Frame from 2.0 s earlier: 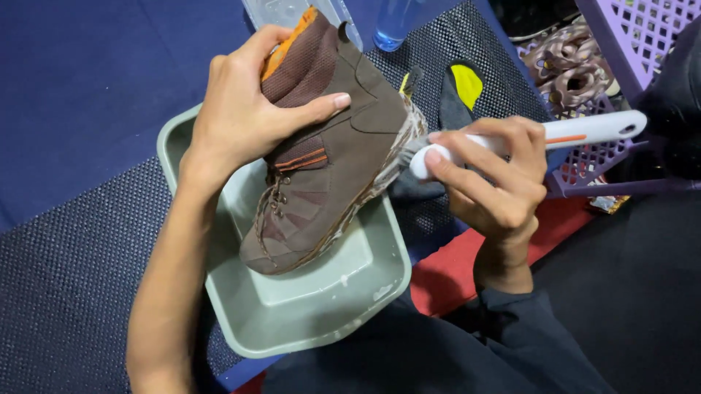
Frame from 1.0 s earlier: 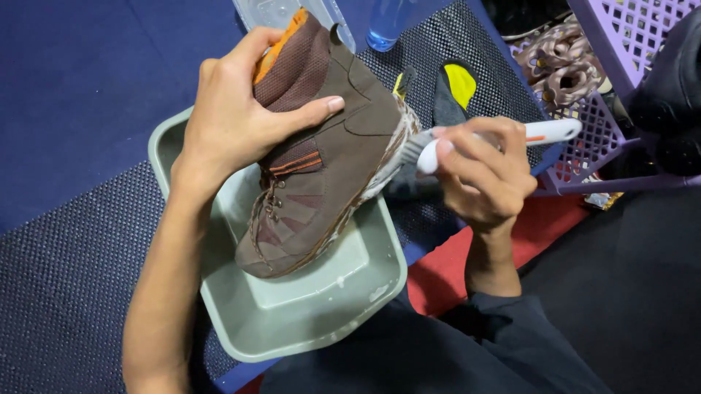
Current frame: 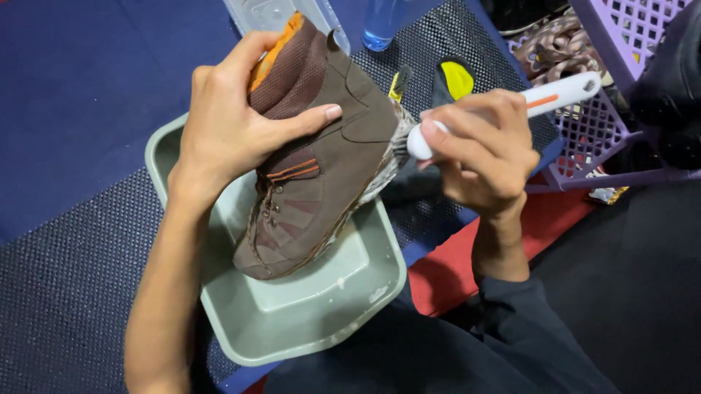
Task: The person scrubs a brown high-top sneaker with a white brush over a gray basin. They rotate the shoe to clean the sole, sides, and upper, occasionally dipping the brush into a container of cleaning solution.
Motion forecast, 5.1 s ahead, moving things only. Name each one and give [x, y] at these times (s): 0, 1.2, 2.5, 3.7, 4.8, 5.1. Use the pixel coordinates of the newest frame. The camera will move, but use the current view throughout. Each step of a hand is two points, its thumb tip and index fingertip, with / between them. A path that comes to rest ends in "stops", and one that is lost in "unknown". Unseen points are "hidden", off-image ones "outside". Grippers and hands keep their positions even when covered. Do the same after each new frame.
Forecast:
brown high-top sneaker: [318, 159] [319, 157] [318, 157] [333, 152] [328, 163] [328, 156]
white scrub brush with orange stripe: [502, 113] [504, 149] [480, 176] [476, 164] [473, 157] [491, 172]
left hand: [337, 111]/[296, 54] [336, 111]/[296, 49] [334, 110]/[292, 49] [349, 140]/[325, 41] [358, 161]/[344, 61] [365, 146]/[351, 50]
right hand: [419, 146]/[425, 131] [419, 181]/[402, 184] [394, 205]/[381, 202] [445, 174]/[439, 185] [433, 166]/[447, 167] [441, 190]/[438, 188]

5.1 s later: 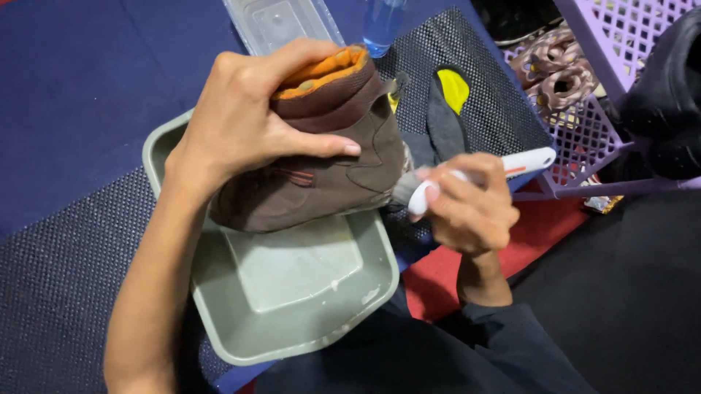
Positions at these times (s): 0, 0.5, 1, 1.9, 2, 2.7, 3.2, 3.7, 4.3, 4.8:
brown high-top sneaker: [320, 160] [317, 158] [313, 149] [303, 146] stops
white scrub brush with orange stripe: [480, 177] [481, 184] [480, 155] [440, 179] [460, 156] [467, 152] [470, 138] [471, 132] [461, 132] [465, 136]
left hand: [356, 151]/[343, 59] [358, 132]/[330, 56] [340, 95]/[296, 48] [321, 79]/[278, 48] [321, 79]/[278, 55] [315, 78]/[278, 50] [316, 76]/[282, 50] [318, 79]/[288, 42] [323, 83]/[288, 39] [325, 84]/[291, 40]
right hand: [431, 194]/[428, 193] [426, 198]/[417, 205] [436, 201]/[411, 163] [357, 218]/[349, 206] [399, 176]/[379, 172] [414, 169]/[384, 169] [423, 159]/[409, 150] [415, 142]/[416, 133] [399, 180]/[410, 146] [424, 152]/[414, 144]

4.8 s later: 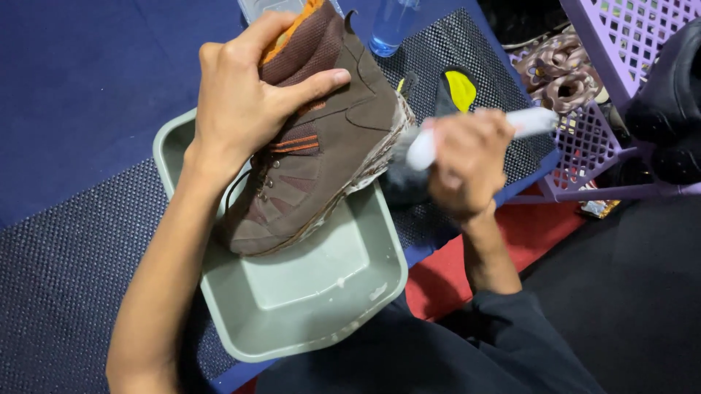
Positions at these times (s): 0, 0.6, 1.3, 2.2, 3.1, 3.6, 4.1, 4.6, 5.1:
white scrub brush with orange stripe: [480, 134] [484, 143] [495, 112] [499, 93] [492, 114] [498, 136] [491, 155] [509, 138] [498, 144]
left hand: [346, 76]/[313, 29] [343, 74]/[312, 26] [345, 75]/[312, 25] [344, 76]/[315, 22] [346, 77]/[314, 22] [346, 72]/[317, 19] [346, 75]/[316, 24] [349, 74]/[321, 17] [349, 75]/[318, 17]
right hand: [439, 148]/[427, 141] [371, 183]/[375, 186] [412, 167]/[399, 170] [441, 144]/[425, 150] [425, 164]/[405, 165] [381, 179]/[388, 179] [379, 193]/[377, 202] [388, 161]/[380, 176] [386, 163]/[372, 184]

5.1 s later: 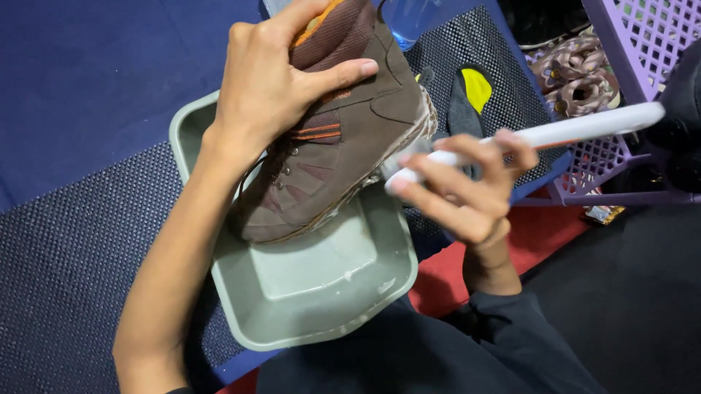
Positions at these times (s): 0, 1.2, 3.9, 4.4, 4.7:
brown high-top sneaker: [337, 123] [345, 122] hidden hidden [350, 110]
white scrub brush with orange stripe: [524, 141] [520, 155] [511, 140] [475, 131] [474, 131]
left hand: [372, 65]/[344, 4] [390, 81]/[368, 10] unknown
right hand: [406, 156]/[391, 177] [433, 177]/[409, 181] [437, 161]/[418, 167] [439, 141]/[455, 151] [450, 142]/[462, 140]

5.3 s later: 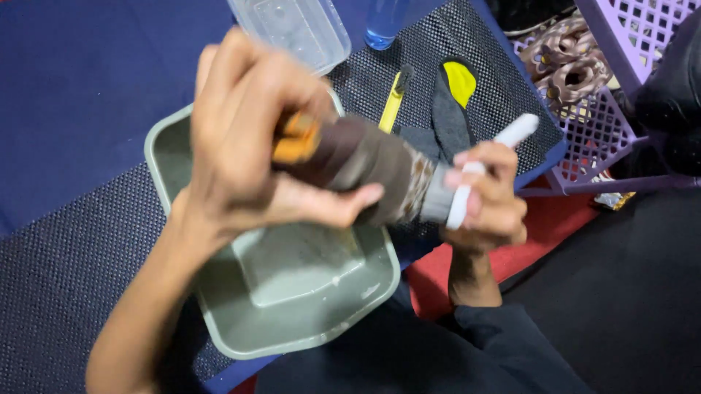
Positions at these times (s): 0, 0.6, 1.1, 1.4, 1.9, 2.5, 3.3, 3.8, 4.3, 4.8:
brown high-top sneaker: [345, 162] [246, 261] [228, 276] [226, 271] [219, 276] [216, 275] [369, 189] [371, 185] [333, 230] [263, 242]
white scrub brush with orange stripe: [487, 164] [429, 207] [401, 257] [392, 248] [368, 216] [432, 246] [536, 187] [537, 194] [499, 213] [444, 217]
left hand: [375, 187]/[308, 119] [268, 343]/[176, 325] [177, 338]/[182, 308] [179, 336]/[177, 309] [171, 333]/[168, 311] [236, 301]/[256, 260] [374, 166]/[392, 129] [374, 163]/[391, 130] [308, 192]/[349, 180] [267, 243]/[283, 261]
right hand: [462, 203]/[463, 206] [381, 303]/[377, 310] [347, 349]/[350, 350] [326, 354]/[345, 351] [327, 306]/[338, 326] [357, 335]/[354, 312] [437, 269]/[427, 243] [426, 259]/[419, 252] [419, 286]/[397, 286] [389, 320]/[379, 316]

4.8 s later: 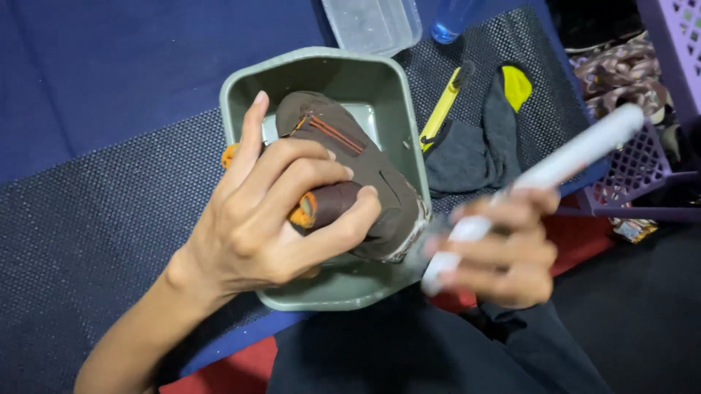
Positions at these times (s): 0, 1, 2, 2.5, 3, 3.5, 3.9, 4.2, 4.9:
brown high-top sneaker: [353, 181] [274, 223] [255, 228] [265, 220] [303, 197] [309, 195] [309, 195] [309, 196] [331, 169]
white scrub brush with orange stripe: [528, 188] [390, 192] [367, 214] [376, 209] [409, 188] [410, 181] [400, 202] [406, 176] [442, 184]
left hand: [354, 184]/[371, 201] [224, 279]/[228, 287] [245, 279]/[188, 246] [230, 258]/[170, 230] [251, 228]/[208, 201] [259, 225]/[275, 216] [266, 226]/[276, 216] [275, 227]/[277, 213] [271, 207]/[273, 206]
right hand: [455, 277]/[439, 275] [384, 273]/[362, 265] [342, 265]/[328, 263] [348, 265]/[335, 257] [369, 263]/[365, 258] [363, 260]/[360, 262] [373, 263]/[348, 262] [391, 271]/[363, 250] [378, 245]/[383, 257]

